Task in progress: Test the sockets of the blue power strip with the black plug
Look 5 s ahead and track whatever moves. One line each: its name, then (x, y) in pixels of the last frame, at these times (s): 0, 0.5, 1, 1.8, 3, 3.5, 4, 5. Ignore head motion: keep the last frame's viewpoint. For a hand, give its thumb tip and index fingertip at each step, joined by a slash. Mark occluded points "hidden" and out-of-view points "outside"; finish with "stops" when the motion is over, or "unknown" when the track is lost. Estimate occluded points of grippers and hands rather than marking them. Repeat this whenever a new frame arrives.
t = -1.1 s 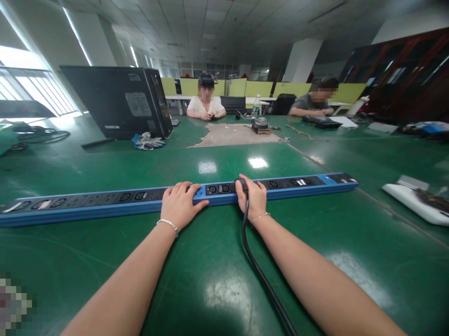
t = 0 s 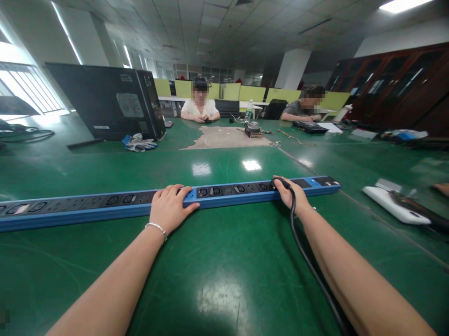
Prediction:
black plug with power cord: (279, 180) (278, 183) (278, 183) (278, 184) (308, 181) (307, 182) (313, 180) (324, 177)
right hand: (276, 181)/(272, 178) (274, 184)/(271, 180) (273, 184)/(272, 178) (274, 183)/(271, 179) (305, 179)/(304, 178) (305, 183)/(305, 178) unknown

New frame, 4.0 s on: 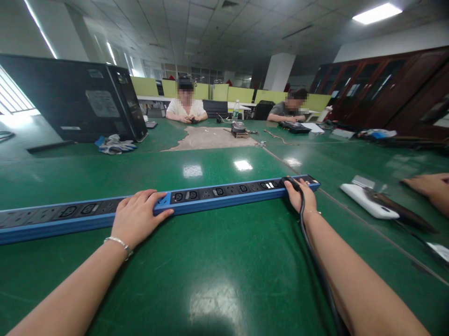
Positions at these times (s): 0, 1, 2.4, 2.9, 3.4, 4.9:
black plug with power cord: (293, 180) (304, 176) (297, 180) (297, 180) (297, 181) (290, 181)

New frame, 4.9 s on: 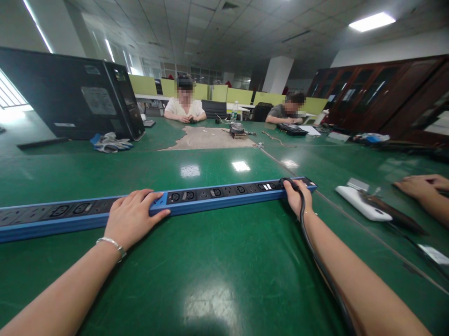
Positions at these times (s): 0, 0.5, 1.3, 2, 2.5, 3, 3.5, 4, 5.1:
black plug with power cord: (288, 182) (287, 182) (288, 183) (286, 182) (287, 183) (289, 177) (258, 181) (255, 186) (256, 186)
right hand: (285, 181)/(285, 182) (284, 183)/(284, 181) (286, 185)/(285, 178) (284, 182)/(284, 181) (286, 181)/(287, 181) (295, 174)/(291, 174) (258, 181)/(255, 177) (254, 187)/(251, 180) (251, 186)/(251, 182)

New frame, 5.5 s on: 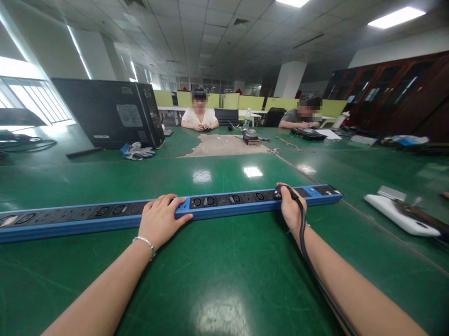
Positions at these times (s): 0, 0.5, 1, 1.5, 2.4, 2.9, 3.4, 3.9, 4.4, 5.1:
black plug with power cord: (281, 190) (275, 192) (229, 194) (225, 195) (225, 200) (225, 199) (225, 200) (225, 198) (225, 198) (214, 192)
right hand: (286, 187)/(278, 185) (272, 190)/(269, 184) (223, 192)/(224, 189) (219, 193)/(221, 192) (223, 201)/(218, 193) (223, 200)/(219, 193) (222, 201)/(220, 193) (221, 201)/(222, 192) (222, 200)/(221, 193) (209, 195)/(208, 187)

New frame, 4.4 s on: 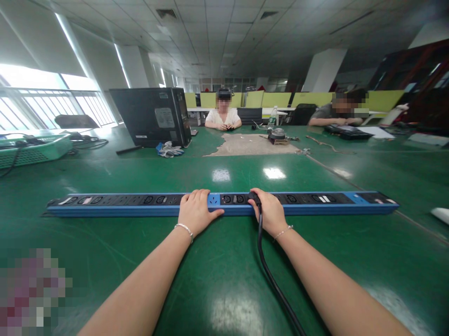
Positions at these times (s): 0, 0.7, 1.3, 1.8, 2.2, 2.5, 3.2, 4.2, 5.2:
black plug with power cord: (254, 197) (244, 190) (211, 197) (213, 200) (213, 201) (212, 200) (213, 201) (204, 188) (169, 200)
left hand: (221, 210)/(210, 192) (221, 210)/(209, 192) (207, 200)/(208, 190) (216, 202)/(221, 191) (218, 201)/(219, 192) (218, 201)/(219, 193) (219, 202)/(220, 192) (206, 186)/(205, 178) (177, 201)/(179, 192)
right hand: (251, 199)/(250, 192) (240, 193)/(238, 185) (209, 197)/(209, 192) (229, 216)/(225, 196) (245, 215)/(238, 199) (246, 215)/(239, 199) stops

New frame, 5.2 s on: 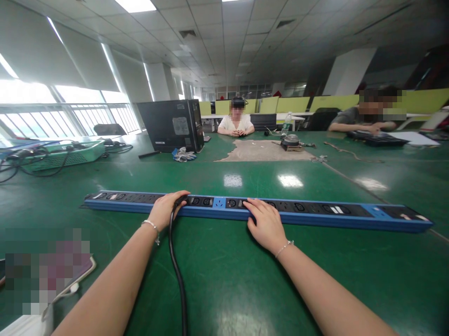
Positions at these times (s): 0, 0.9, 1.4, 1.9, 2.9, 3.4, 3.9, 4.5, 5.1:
black plug with power cord: (180, 201) (181, 199) (180, 199) (179, 202) (180, 200) (180, 200) (191, 199) (206, 198) (218, 203)

